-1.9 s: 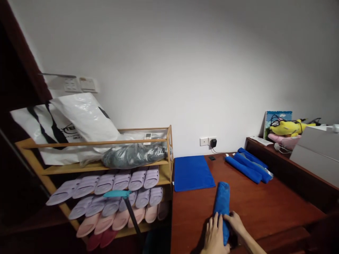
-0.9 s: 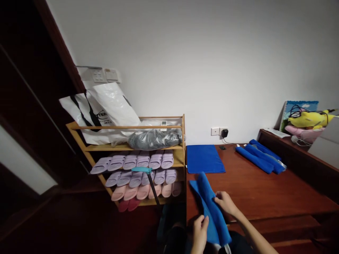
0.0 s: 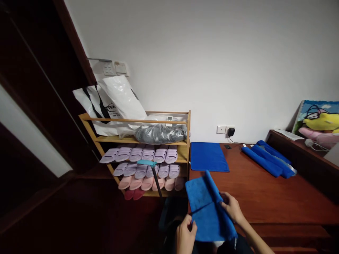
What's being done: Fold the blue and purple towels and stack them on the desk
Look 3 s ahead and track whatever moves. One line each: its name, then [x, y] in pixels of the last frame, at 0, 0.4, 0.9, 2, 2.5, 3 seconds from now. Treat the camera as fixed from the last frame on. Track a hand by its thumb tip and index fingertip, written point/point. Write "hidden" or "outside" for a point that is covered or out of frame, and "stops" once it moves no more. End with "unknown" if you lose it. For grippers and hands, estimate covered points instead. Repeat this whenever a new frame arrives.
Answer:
lighter blue towel: [210, 209] [215, 204] [217, 204] [233, 203] [232, 203] [238, 202]
left hand: [196, 221]/[195, 225] [212, 208]/[212, 193] [213, 209]/[213, 194] [214, 213]/[213, 195] [206, 212]/[208, 195] [205, 213]/[207, 195]
right hand: [222, 203]/[219, 195] [217, 204]/[213, 192] [237, 205]/[235, 195] unknown

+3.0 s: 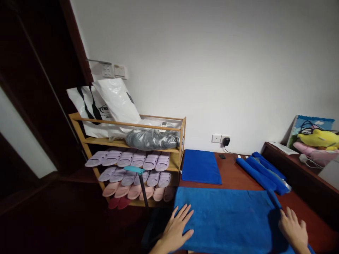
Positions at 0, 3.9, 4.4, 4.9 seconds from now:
lighter blue towel: [229, 220] [231, 206] [229, 203] [226, 214]
left hand: [191, 232]/[195, 211] [225, 179]/[224, 176] [230, 176]/[228, 173] [227, 174]/[227, 174]

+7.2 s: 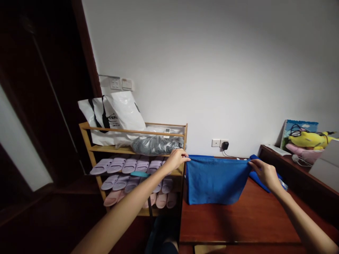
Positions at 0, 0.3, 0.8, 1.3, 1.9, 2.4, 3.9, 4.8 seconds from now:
lighter blue towel: [216, 181] [220, 186] [223, 218] [211, 212] [206, 196] [206, 199] [217, 216] [215, 195]
left hand: [190, 160]/[190, 159] [190, 161]/[191, 163] [184, 177]/[180, 179] [193, 172]/[192, 175] [193, 177]/[193, 171] [200, 188]/[198, 179] [190, 198]/[187, 196] [191, 162]/[188, 163]
right hand: [250, 163]/[248, 164] [262, 169]/[262, 168] [269, 184]/[270, 185] [234, 177]/[236, 180] [218, 178]/[218, 176] [214, 189]/[215, 181] [243, 202]/[245, 205] [243, 165]/[242, 165]

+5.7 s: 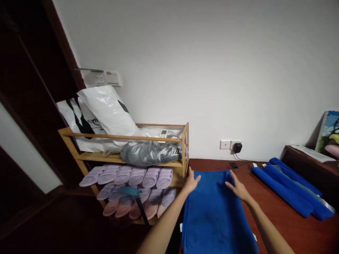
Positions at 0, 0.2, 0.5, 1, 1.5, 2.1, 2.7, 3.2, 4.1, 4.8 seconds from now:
lighter blue towel: [216, 210] [214, 213] [215, 211] [215, 199] [216, 189] [212, 182] stops
purple-blue towel: [281, 191] [281, 191] [281, 191] [281, 191] [281, 191] [281, 191] [281, 191] [282, 194] outside outside
left hand: [200, 177]/[196, 171] [205, 193]/[200, 182] [210, 209]/[207, 194] [221, 224]/[217, 205] [222, 216]/[218, 198] [213, 211]/[211, 196] [209, 214]/[207, 199] [208, 214]/[206, 200] outside outside
right hand: [227, 183]/[228, 175] [221, 199]/[222, 188] [223, 212]/[224, 200] [226, 232]/[224, 213] [236, 231]/[235, 212] [229, 217]/[230, 203] [269, 207]/[269, 202] [276, 217]/[279, 221] outside/[236, 250] [247, 246]/[248, 244]

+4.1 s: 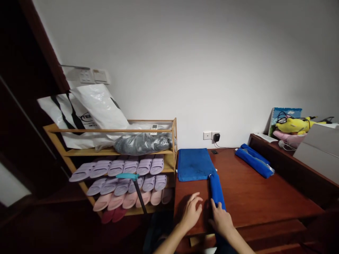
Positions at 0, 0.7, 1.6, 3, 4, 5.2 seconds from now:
purple-blue towel: [218, 201] [216, 204] [215, 211] [204, 216] [219, 208] [228, 209]
left hand: [198, 206]/[204, 202] [216, 233]/[222, 220] [210, 211]/[213, 199] [193, 232]/[187, 215] [196, 210]/[194, 196] [192, 212]/[190, 197]
right hand: [215, 218]/[212, 201] [220, 197]/[220, 198] [215, 193]/[213, 186] [220, 211]/[218, 201] [257, 206]/[255, 196] [273, 205]/[271, 195]

